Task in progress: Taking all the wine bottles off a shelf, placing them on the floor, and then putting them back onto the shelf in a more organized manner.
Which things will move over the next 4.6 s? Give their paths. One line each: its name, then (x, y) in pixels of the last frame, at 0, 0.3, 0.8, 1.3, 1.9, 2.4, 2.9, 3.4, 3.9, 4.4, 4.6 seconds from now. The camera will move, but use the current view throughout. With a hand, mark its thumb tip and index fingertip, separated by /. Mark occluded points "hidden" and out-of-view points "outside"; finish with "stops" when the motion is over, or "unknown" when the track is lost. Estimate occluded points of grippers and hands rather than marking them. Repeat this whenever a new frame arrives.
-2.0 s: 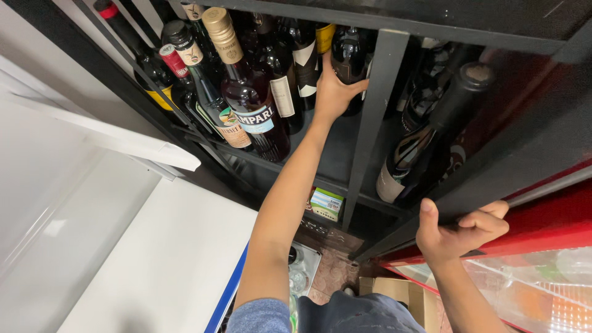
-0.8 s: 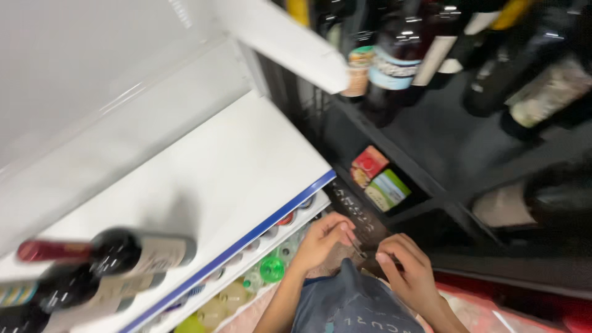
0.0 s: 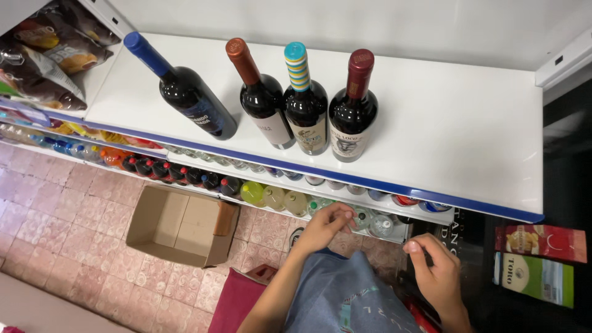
wine bottle with blue cap and blue label: (192, 97) (192, 97) (192, 97) (208, 96) (204, 156) (269, 199) (319, 243) (461, 313) outside outside outside
left hand: (351, 218)/(355, 222) (248, 165)/(251, 163) (204, 125)/(159, 89) (219, 125)/(202, 88) (181, 188)/(216, 151) (229, 231)/(285, 174) (292, 270)/(337, 237) (422, 322)/(481, 286) (487, 297)/(516, 285) (420, 266)/(429, 269) (420, 262)/(430, 267)
right hand: (414, 248)/(407, 256) (372, 239)/(365, 247) (289, 217)/(288, 223) (258, 210)/(258, 219) (217, 213)/(256, 175) (251, 238)/(289, 204) (290, 284)/(354, 247) (481, 329)/(492, 314) outside outside outside

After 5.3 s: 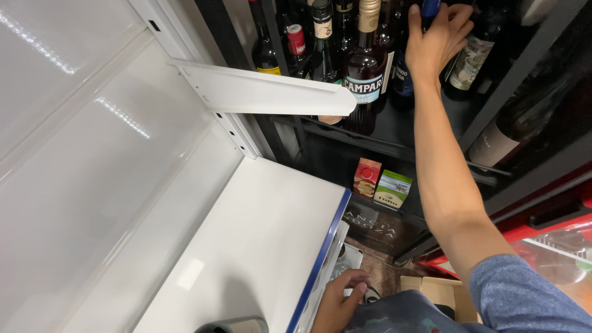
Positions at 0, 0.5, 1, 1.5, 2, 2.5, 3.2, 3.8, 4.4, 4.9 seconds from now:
wine bottle with blue cap and blue label: (403, 69) (401, 73) (403, 75) (399, 78) (390, 76) stops
left hand: (365, 288)/(370, 280) (364, 288)/(370, 281) (367, 286)/(372, 280) (369, 287)/(374, 282) (367, 285)/(370, 278) (337, 310)/(338, 297) outside outside outside outside
right hand: (415, 6)/(434, 12) (415, 6)/(439, 13) (415, 10)/(440, 7) (417, 10)/(446, 3) unknown

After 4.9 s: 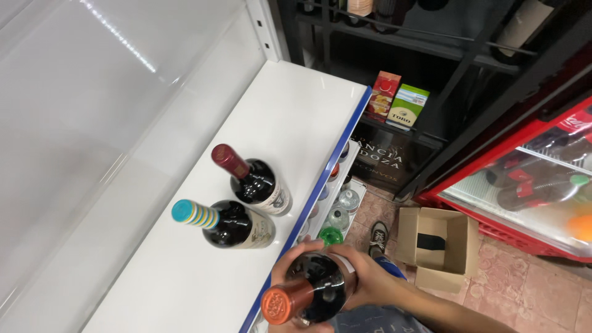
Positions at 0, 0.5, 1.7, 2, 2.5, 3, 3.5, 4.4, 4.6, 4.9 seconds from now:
wine bottle with copper cap and white label: (317, 284) (369, 191) outside outside outside outside outside outside stops
left hand: (337, 331)/(304, 249) (375, 167)/(372, 184) outside outside outside outside outside (459, 7)/(461, 11) (410, 94)/(414, 98) (380, 139)/(383, 140)
right hand: (337, 311)/(331, 252) (367, 207)/(381, 175) (523, 69)/(535, 56) (515, 75)/(529, 67) (521, 73)/(530, 67) (528, 66)/(536, 57) (532, 63)/(538, 57) (563, 47)/(538, 63) (482, 74)/(474, 95) (419, 103)/(422, 120)

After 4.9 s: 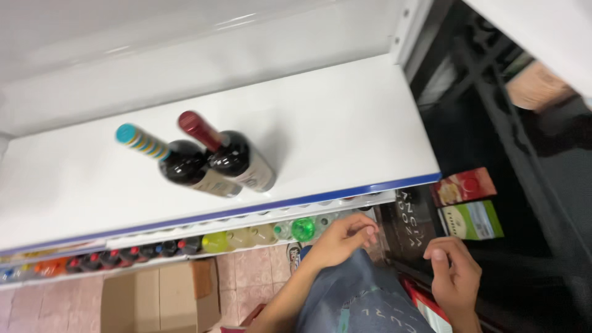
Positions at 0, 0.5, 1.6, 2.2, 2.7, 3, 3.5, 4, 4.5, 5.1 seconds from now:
wine bottle with teal and yellow striped cap: (188, 165) (188, 165) (189, 168) (201, 246) (262, 250) (311, 270) (525, 260) outside outside outside
left hand: (373, 233)/(377, 236) (218, 211)/(219, 221) (211, 195)/(198, 171) (222, 260)/(235, 226) (256, 278)/(282, 230) (303, 288)/(338, 237) (491, 270)/(538, 205) outside outside outside
right hand: (438, 252)/(426, 264) (358, 226)/(353, 239) (255, 241)/(255, 250) (161, 269)/(182, 217) (209, 261)/(249, 230) (261, 295)/(306, 256) (530, 261)/(568, 269) outside outside outside

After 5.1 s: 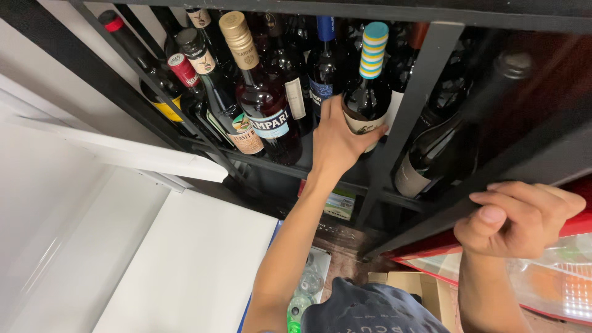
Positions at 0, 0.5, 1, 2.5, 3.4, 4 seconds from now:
wine bottle with teal and yellow striped cap: (366, 102) (387, 111) (395, 113) (397, 116) hidden hidden
left hand: (386, 134)/(350, 100) (400, 146)/(376, 117) (411, 155)/(388, 110) (411, 158)/(388, 125) (283, 310)/(289, 303) outside
right hand: (497, 217)/(485, 200) (497, 220)/(481, 203) (503, 242)/(481, 207) (502, 241)/(480, 207) (292, 315)/(304, 325) outside

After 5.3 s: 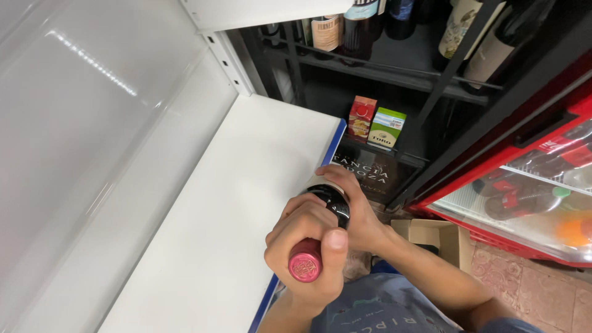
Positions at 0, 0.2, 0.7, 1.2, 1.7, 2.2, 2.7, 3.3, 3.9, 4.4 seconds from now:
wine bottle with burgundy cap and portrait label: (324, 209) (358, 175) (414, 21) outside outside outside outside outside outside outside
left hand: (341, 231)/(332, 250) (383, 180)/(372, 207) outside/(402, 20) outside outside outside outside outside outside outside
right hand: (317, 228)/(328, 182) (351, 201)/(371, 154) (523, 96)/(501, 101) (550, 73)/(499, 112) (561, 67)/(512, 112) (560, 70)/(514, 115) stops

